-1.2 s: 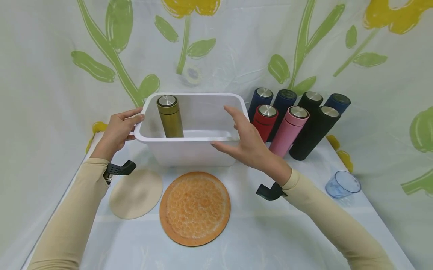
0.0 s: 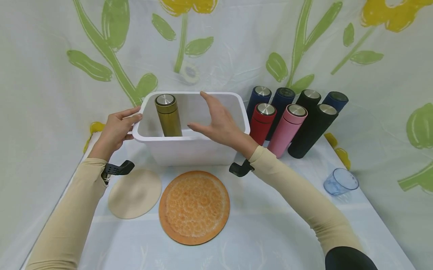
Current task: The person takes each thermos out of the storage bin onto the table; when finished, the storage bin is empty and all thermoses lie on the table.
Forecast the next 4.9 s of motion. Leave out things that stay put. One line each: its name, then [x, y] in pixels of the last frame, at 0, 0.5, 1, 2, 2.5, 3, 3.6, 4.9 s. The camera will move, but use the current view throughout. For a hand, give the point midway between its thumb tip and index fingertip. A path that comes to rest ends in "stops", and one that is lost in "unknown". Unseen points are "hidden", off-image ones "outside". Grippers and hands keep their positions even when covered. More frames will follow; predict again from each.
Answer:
gold thermos: [168, 117] [168, 117] [168, 117] [169, 120] [169, 120] [173, 119] [182, 108] [231, 129]
right hand: [193, 108] [182, 106] [172, 106] [157, 100] [159, 107] [164, 103] [177, 100] [243, 134]

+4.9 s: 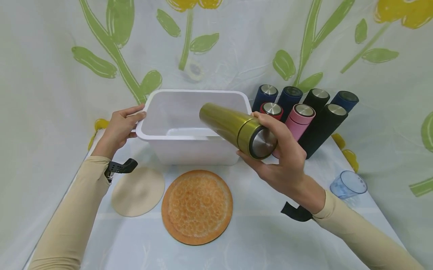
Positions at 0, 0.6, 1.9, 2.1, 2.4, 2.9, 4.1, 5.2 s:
gold thermos: [235, 129] [262, 141] [322, 156] [337, 153] [351, 151] [372, 149] [381, 146] [355, 140]
right hand: [248, 135] [283, 155] [351, 173] [364, 166] [375, 161] [398, 153] [406, 142] [371, 129]

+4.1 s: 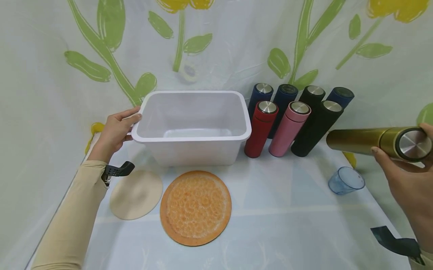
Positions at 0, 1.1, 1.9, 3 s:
gold thermos: [375, 143] [351, 137] [343, 135] hidden
right hand: [400, 139] [367, 125] [357, 118] unknown

